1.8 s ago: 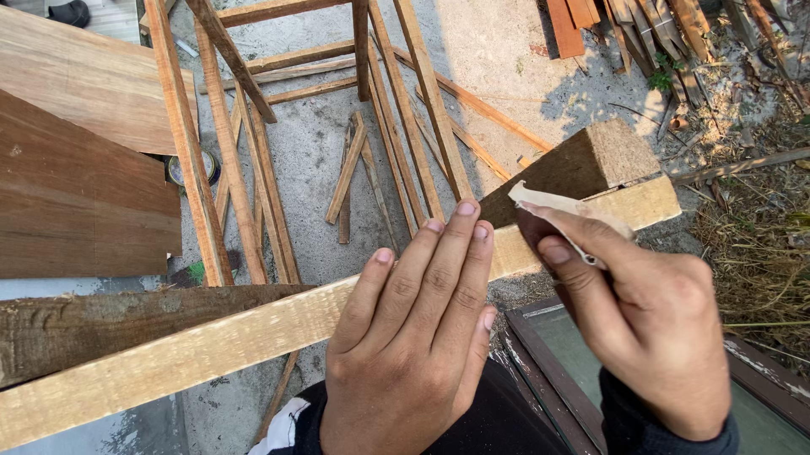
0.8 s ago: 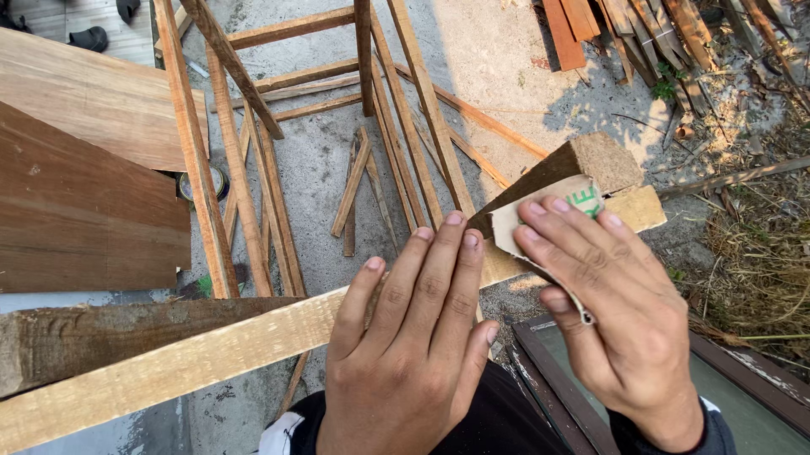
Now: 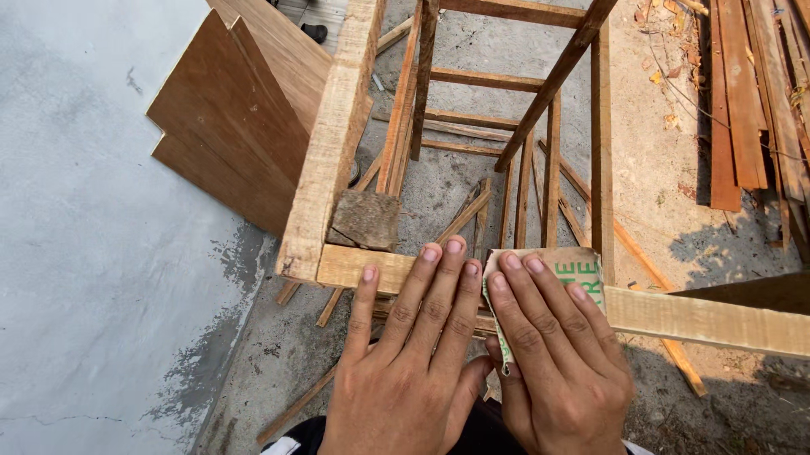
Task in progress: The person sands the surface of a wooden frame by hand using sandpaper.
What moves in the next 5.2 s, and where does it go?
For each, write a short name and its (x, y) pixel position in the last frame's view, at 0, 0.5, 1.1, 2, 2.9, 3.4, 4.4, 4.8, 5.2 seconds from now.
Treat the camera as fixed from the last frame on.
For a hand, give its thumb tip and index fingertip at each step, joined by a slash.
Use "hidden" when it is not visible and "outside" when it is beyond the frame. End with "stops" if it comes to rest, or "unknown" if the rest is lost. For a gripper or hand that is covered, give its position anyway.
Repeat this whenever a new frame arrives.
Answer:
folded sheet of sandpaper: (544, 288) (528, 301) (566, 326) (374, 414) (316, 211) (338, 149) (401, 213) (394, 117) (390, 104)
left hand: (494, 363)/(471, 269) (450, 395)/(442, 301) (420, 370)/(419, 295) (210, 448)/(293, 343) (277, 210)/(327, 161) (336, 149)/(371, 119) (354, 101)/(407, 73) (338, 83)/(404, 65) (348, 78)/(403, 53)
right hand: (503, 331)/(499, 277) (485, 336)/(483, 293) (536, 347)/(537, 312) (329, 447)/(352, 404) (303, 260)/(303, 224) (333, 169)/(338, 138) (357, 203)/(396, 192) (370, 115)/(399, 101) (376, 105)/(397, 92)

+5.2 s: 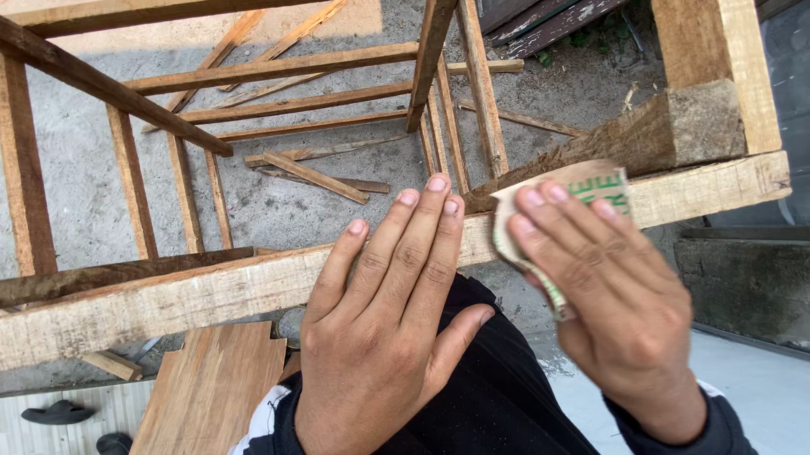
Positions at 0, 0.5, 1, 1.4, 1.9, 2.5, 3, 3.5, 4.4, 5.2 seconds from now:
folded sheet of sandpaper: (563, 212) (662, 197) (542, 210) (536, 218) (591, 203) (659, 186) (602, 180) (622, 186) (489, 194) (414, 234)
left hand: (495, 316)/(454, 207) (481, 307)/(440, 214) (493, 324)/(452, 209) (484, 301)/(453, 207) (476, 291)/(453, 205) (503, 313)/(462, 215) (444, 293)/(375, 217) (459, 312)/(381, 215) (388, 294)/(343, 209) (361, 312)/(311, 232)
right hand: (547, 244)/(533, 206) (591, 228)/(589, 192) (505, 262)/(505, 223) (516, 260)/(504, 221) (548, 234)/(543, 198) (601, 209)/(601, 176) (554, 229)/(546, 197) (571, 214)/(567, 180) (454, 225)/(442, 194) (396, 261)/(385, 236)

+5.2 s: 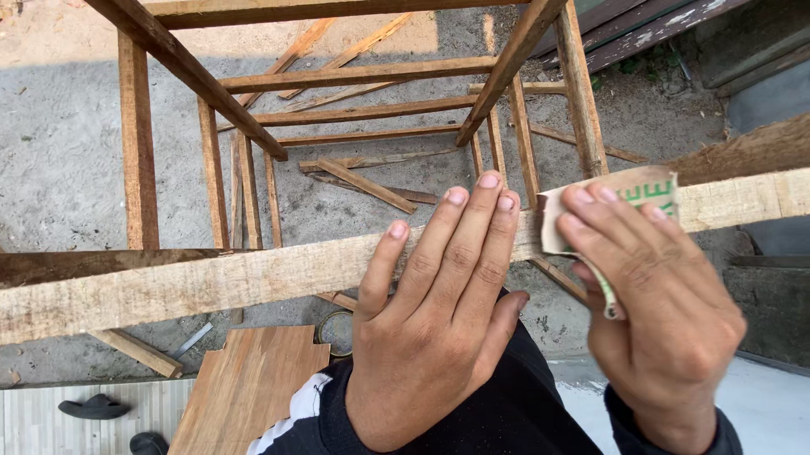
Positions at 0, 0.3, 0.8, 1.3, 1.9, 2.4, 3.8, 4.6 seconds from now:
folded sheet of sandpaper: (607, 215) (574, 200) (638, 192) (721, 171) (672, 199) (620, 211) (673, 184) (745, 184)
left hand: (527, 295)/(507, 206) (515, 316)/(483, 205) (553, 333)/(515, 206) (564, 302)/(543, 188) (547, 253)/(545, 188) (548, 244)/(539, 197) (587, 302)/(560, 183) (586, 281)/(556, 178)
right hand: (577, 243)/(572, 217) (532, 246)/(532, 215) (614, 223)/(610, 196) (676, 201)/(670, 164) (604, 247)/(611, 199) (582, 254)/(579, 217) (604, 233)/(602, 194) (669, 210)/(697, 170)

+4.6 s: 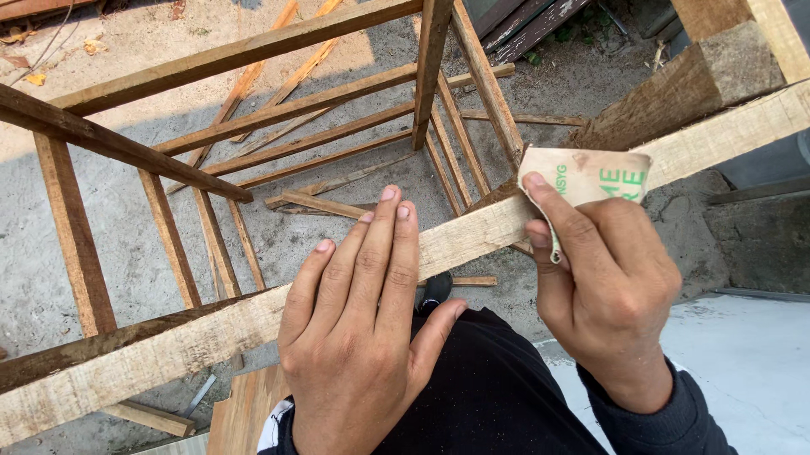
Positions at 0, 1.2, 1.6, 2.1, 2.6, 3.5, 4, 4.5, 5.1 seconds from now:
folded sheet of sandpaper: (582, 183) (634, 192) (638, 195) (591, 221) (534, 219) (568, 215) (649, 191) (760, 150) (699, 177)
left hand: (468, 304)/(406, 216) (474, 310)/(463, 216) (454, 319)/(444, 225) (457, 340)/(426, 244) (459, 325)/(425, 233) (465, 335)/(424, 238) (543, 303)/(529, 209) (561, 319)/(533, 213) (642, 271)/(611, 171)
right hand: (529, 219)/(537, 178) (629, 205)/(645, 163) (626, 206)/(639, 166) (585, 233)/(609, 195) (524, 238)/(548, 198) (579, 225)/(596, 188) (663, 196)/(689, 161) (749, 161)/(767, 122) (682, 192)/(703, 157)

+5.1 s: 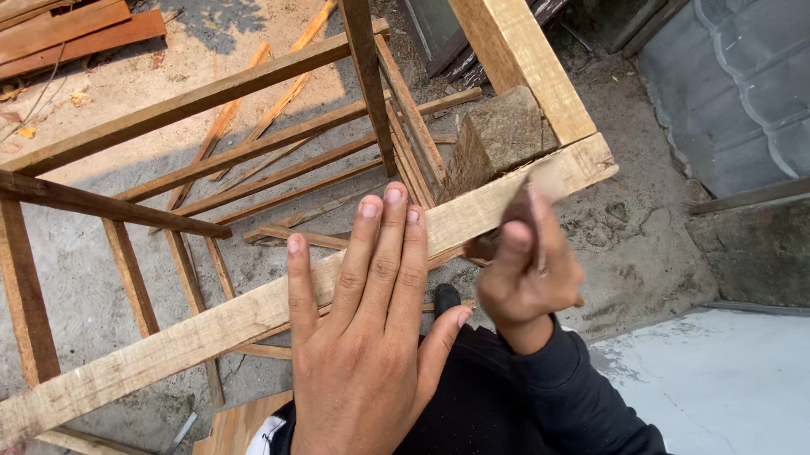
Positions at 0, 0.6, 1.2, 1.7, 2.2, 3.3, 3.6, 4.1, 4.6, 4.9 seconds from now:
folded sheet of sandpaper: (521, 212) (557, 185) (492, 206) (489, 207) (616, 175) (507, 209) (479, 216) (558, 189) (448, 239) (478, 250)
left hand: (466, 314)/(414, 217) (438, 330)/(435, 216) (434, 332)/(441, 214) (434, 322)/(438, 212) (419, 315)/(394, 222) (366, 347)/(348, 235) (372, 339)/(360, 225) (384, 350)/(367, 234) (372, 344)/(319, 260) (337, 351)/(269, 290)
right hand: (505, 229)/(526, 191) (545, 199)/(563, 152) (478, 230)/(496, 197) (496, 216)/(511, 180) (604, 185)/(609, 134) (490, 229)/(507, 171) (512, 215)/(528, 161) (537, 209)/(538, 150) (428, 262)/(437, 211) (453, 270)/(464, 222)

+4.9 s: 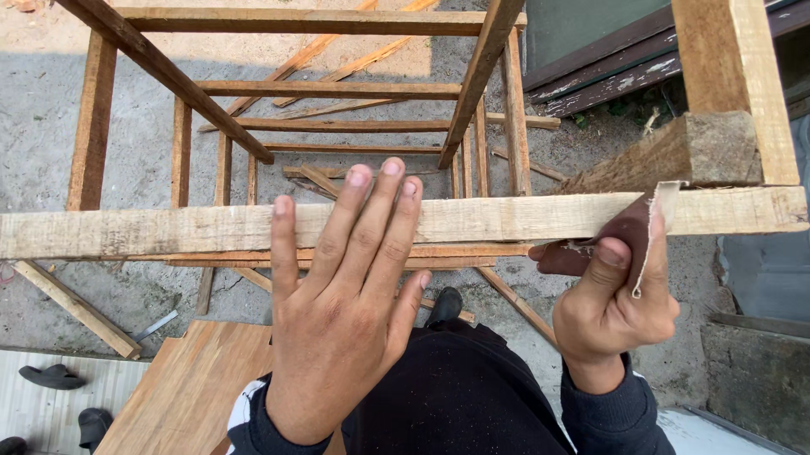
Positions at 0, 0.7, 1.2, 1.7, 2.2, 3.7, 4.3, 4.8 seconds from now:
folded sheet of sandpaper: (626, 235) (480, 223) (533, 238) (562, 220) (462, 208) (641, 202) (604, 200) (600, 217)
left hand: (435, 277)/(417, 189) (360, 263)/(382, 178) (342, 279)/(348, 185) (321, 268)/(353, 180) (333, 262)/(353, 175) (362, 261)/(392, 183) (491, 275)/(491, 196) (533, 233)/(531, 187)
right hand: (587, 246)/(625, 203) (472, 225)/(487, 195) (507, 249)/(540, 209) (532, 235)/(568, 189) (450, 225)/(473, 187) (607, 208)/(627, 165) (595, 217)/(631, 178) (580, 241)/(610, 212)

